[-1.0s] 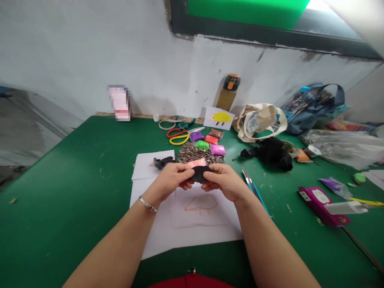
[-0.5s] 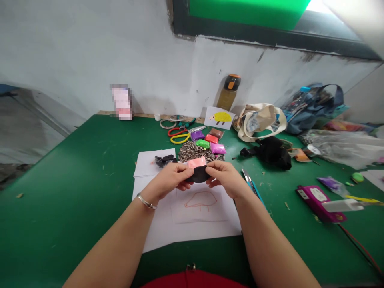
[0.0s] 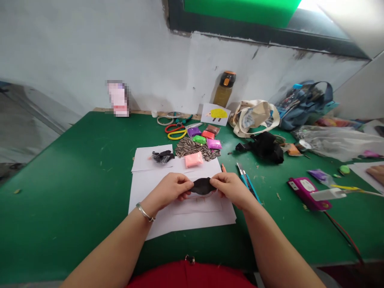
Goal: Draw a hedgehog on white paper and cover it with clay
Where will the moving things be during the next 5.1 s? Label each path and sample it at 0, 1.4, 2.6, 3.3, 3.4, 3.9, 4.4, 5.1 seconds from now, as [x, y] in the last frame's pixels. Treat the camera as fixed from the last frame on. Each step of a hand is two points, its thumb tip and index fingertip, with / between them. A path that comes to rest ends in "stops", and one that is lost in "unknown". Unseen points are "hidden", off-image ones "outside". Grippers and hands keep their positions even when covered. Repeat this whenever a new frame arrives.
flattened black clay piece: [202, 186] [198, 190] [197, 192] stops
left hand: [194, 184]/[192, 191] [184, 179]/[181, 189] [185, 195]/[188, 191] [189, 198]/[190, 187] [189, 198]/[191, 188] [189, 198]/[193, 188] [190, 198]/[194, 189] [188, 194]/[191, 187]
right hand: [211, 181]/[214, 190] [209, 182]/[212, 192] [213, 190]/[203, 191] [206, 186]/[199, 186] [205, 186]/[199, 186] [206, 187]/[200, 184] [202, 183]/[200, 187] [198, 185]/[199, 186]

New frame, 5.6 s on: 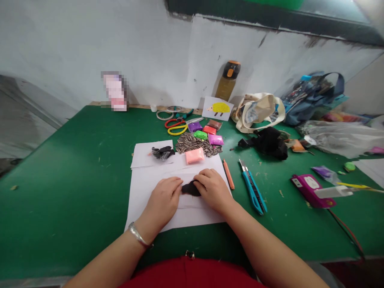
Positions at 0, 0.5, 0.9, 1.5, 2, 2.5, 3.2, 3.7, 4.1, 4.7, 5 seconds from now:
flattened black clay piece: [192, 189] [191, 189] [191, 189] [191, 189] [197, 187] [200, 186] stops
left hand: [179, 186]/[185, 182] [182, 188]/[186, 183] [184, 191]/[187, 185] [180, 190]/[184, 185] [187, 192]/[190, 183] [198, 198]/[201, 185] [199, 203]/[202, 188] stops
right hand: [196, 181]/[193, 182] [194, 181]/[192, 184] [193, 180]/[190, 183] [195, 185]/[190, 180] [213, 184]/[206, 183] [209, 181]/[203, 177] [206, 181]/[208, 188] [209, 182]/[211, 190] [210, 184]/[208, 187] [214, 201]/[204, 194] [218, 196]/[206, 189]

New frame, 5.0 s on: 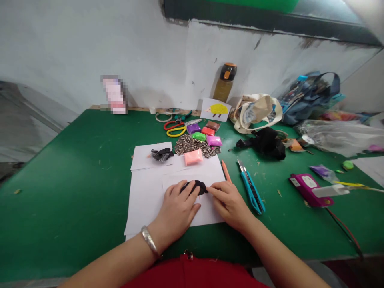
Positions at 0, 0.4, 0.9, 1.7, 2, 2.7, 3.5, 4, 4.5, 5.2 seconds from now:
flattened black clay piece: [199, 186] [198, 186] [199, 187] [197, 188] [195, 188] [194, 182] [195, 183] [193, 183] [183, 185] [190, 185]
left hand: [198, 203]/[202, 188] [201, 206]/[203, 189] [201, 206]/[202, 188] [195, 203]/[195, 187] [191, 204]/[192, 187] [191, 198]/[193, 181] [189, 199]/[190, 183] [184, 200]/[186, 184] [178, 193]/[181, 180] [180, 194]/[182, 180]
right hand: [216, 196]/[205, 189] [215, 198]/[204, 190] [210, 196]/[203, 186] [201, 193]/[198, 179] [198, 197]/[195, 180] [196, 191]/[194, 174] [195, 194]/[191, 175] [195, 193]/[192, 175] [183, 186]/[179, 187] [187, 186]/[185, 182]

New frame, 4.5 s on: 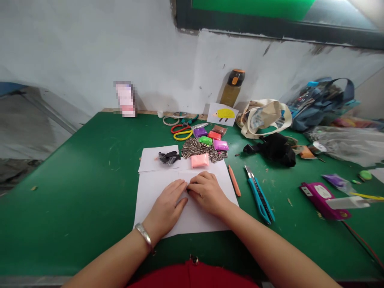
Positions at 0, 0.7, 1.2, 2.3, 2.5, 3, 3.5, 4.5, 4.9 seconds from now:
flattened black clay piece: [190, 189] [197, 190] [192, 191] [204, 188] [205, 188] [207, 187] [208, 187] [205, 188] [198, 188]
left hand: [185, 197]/[188, 184] [187, 198]/[189, 184] [188, 198]/[191, 188] [194, 196]/[195, 188] [196, 193]/[196, 189] [202, 194]/[202, 190] [201, 193]/[203, 188] [197, 192]/[199, 188] [196, 191]/[199, 189]
right hand: [190, 190]/[186, 191] [194, 190]/[192, 186] [193, 190]/[191, 190] [215, 189]/[212, 189] [219, 188]/[217, 190] [216, 190]/[213, 191] [222, 198]/[212, 193] [218, 192]/[210, 189] [199, 190]/[193, 188]

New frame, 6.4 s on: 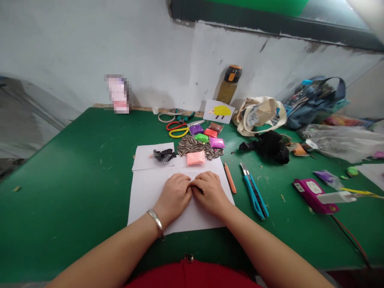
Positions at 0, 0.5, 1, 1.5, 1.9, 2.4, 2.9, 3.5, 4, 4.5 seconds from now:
left hand: [190, 187]/[194, 188] [186, 184]/[189, 186] [189, 186]/[192, 186] [181, 178]/[182, 177] [168, 154]/[170, 151] [176, 157]/[174, 154] [173, 159]/[174, 151] [174, 160]/[174, 147] [181, 179]/[187, 172] [188, 189]/[192, 182]
right hand: [194, 187]/[190, 186] [193, 186]/[191, 187] [194, 187]/[190, 186] [193, 186]/[191, 189] [192, 187]/[190, 190] [192, 190]/[190, 192] [195, 191]/[189, 193] [204, 187]/[193, 187] [200, 191]/[189, 192] [205, 190]/[195, 190]

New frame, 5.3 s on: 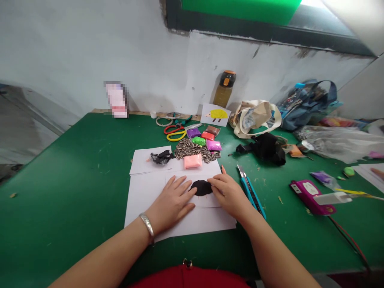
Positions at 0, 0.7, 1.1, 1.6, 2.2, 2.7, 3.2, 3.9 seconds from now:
flattened black clay piece: [202, 188] [202, 188] [202, 188] [202, 188] [203, 189] [202, 188] [202, 189] [187, 186]
right hand: [214, 185]/[205, 182] [215, 186]/[207, 188] [214, 187]/[207, 189] [213, 189]/[207, 191] [217, 186]/[207, 183] [215, 189]/[209, 193] [218, 195]/[206, 187] [192, 187]/[187, 186]

